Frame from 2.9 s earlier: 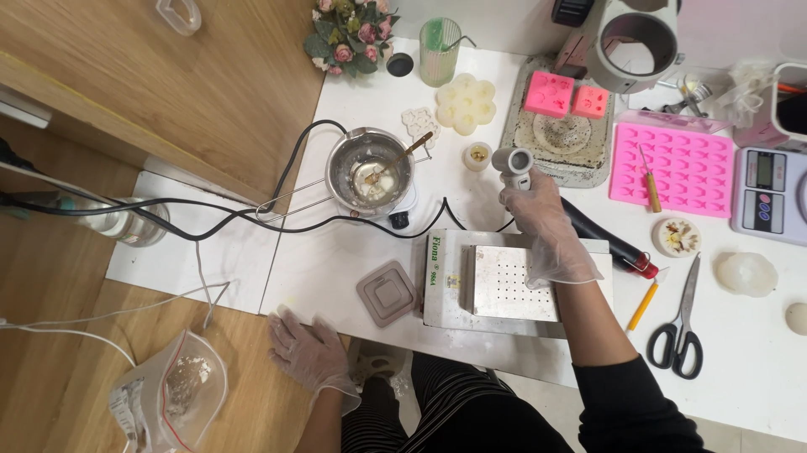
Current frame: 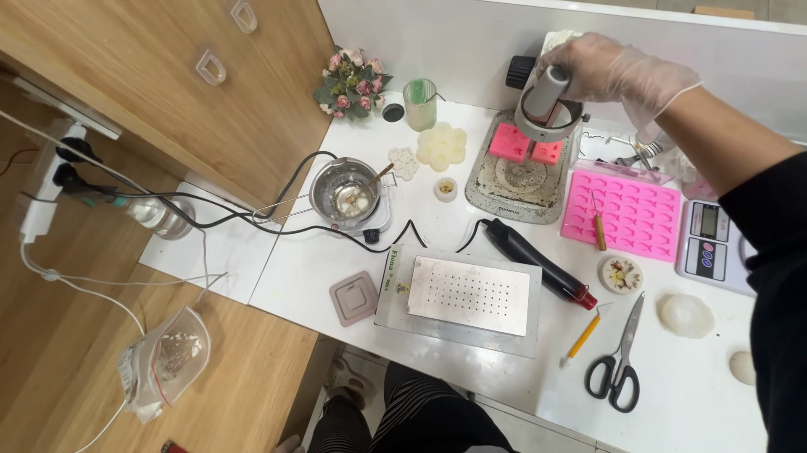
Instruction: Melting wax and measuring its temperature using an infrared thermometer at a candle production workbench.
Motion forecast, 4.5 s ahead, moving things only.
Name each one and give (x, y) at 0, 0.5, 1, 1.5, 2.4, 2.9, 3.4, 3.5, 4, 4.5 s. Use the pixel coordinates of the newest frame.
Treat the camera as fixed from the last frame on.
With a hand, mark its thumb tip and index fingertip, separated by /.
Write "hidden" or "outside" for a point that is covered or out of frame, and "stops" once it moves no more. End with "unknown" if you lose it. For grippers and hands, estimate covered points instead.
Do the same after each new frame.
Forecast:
white handheld device with cylindrical head: (550, 86) (566, 121) (514, 260) (468, 317) (369, 354) (368, 353) (346, 353) (342, 355) (230, 424) outside
white wax flower on square base: (559, 42) (559, 42) (559, 42) (559, 42) (575, 45) (567, 47) (549, 46) (507, 74) (266, 380) outside
right hand: (565, 97)/(535, 72) (574, 125)/(553, 116) (526, 240)/(503, 238) (489, 337)/(490, 327) (582, 68)/(586, 26) (553, 83)/(572, 20) (544, 89)/(563, 9) (511, 117)/(517, 28) (327, 384)/(275, 284) outside/(234, 416)

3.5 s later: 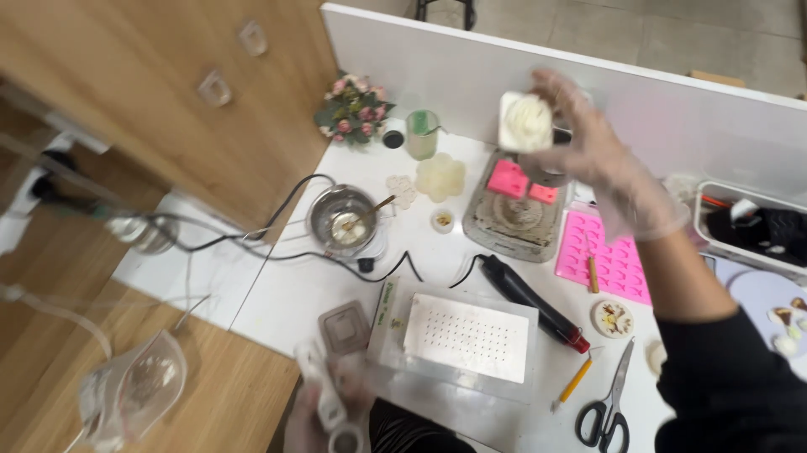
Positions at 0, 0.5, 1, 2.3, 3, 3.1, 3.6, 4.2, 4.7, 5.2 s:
white handheld device with cylindrical head: (328, 400) outside outside outside outside outside outside (488, 432) (458, 406) (577, 231)
white wax flower on square base: (526, 122) outside outside (476, 452) outside outside outside outside outside hidden
left hand: (305, 386)/(338, 370) outside outside outside/(449, 386) outside/(357, 428) (333, 452)/(355, 446) (359, 432)/(368, 412) (479, 414)/(498, 382) (438, 392)/(463, 359) (399, 403)/(438, 363)
right hand: (523, 162)/(535, 74) outside/(269, 347) outside (514, 412)/(488, 401) outside outside outside outside/(605, 431) (445, 434)/(458, 364) (565, 240)/(568, 215)

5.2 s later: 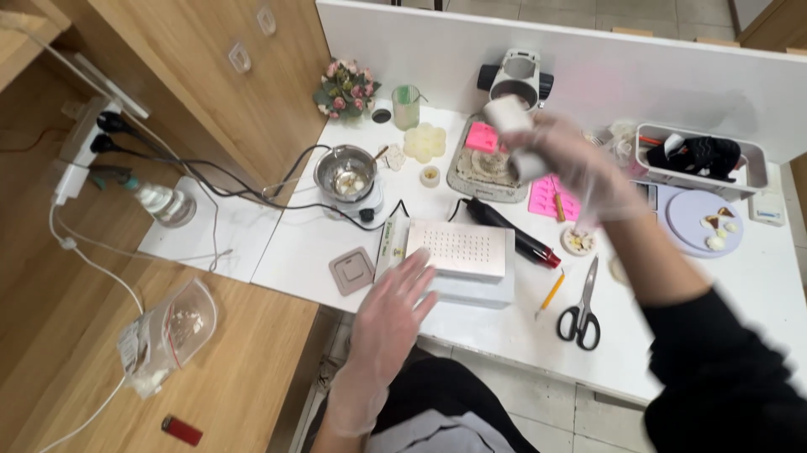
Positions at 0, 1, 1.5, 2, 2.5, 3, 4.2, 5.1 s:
white handheld device with cylindrical head: (517, 136) (519, 48) (524, 51) (529, 51) (525, 55) (525, 65) stops
left hand: (388, 273)/(419, 254) (344, 313)/(370, 306) (341, 315)/(367, 308) stops
right hand: (507, 137)/(511, 130) (514, 71)/(535, 59) (517, 74)/(541, 44) (511, 75)/(534, 47) (506, 93)/(530, 49) (515, 85)/(535, 45) (513, 81)/(534, 50) (510, 91)/(522, 57)

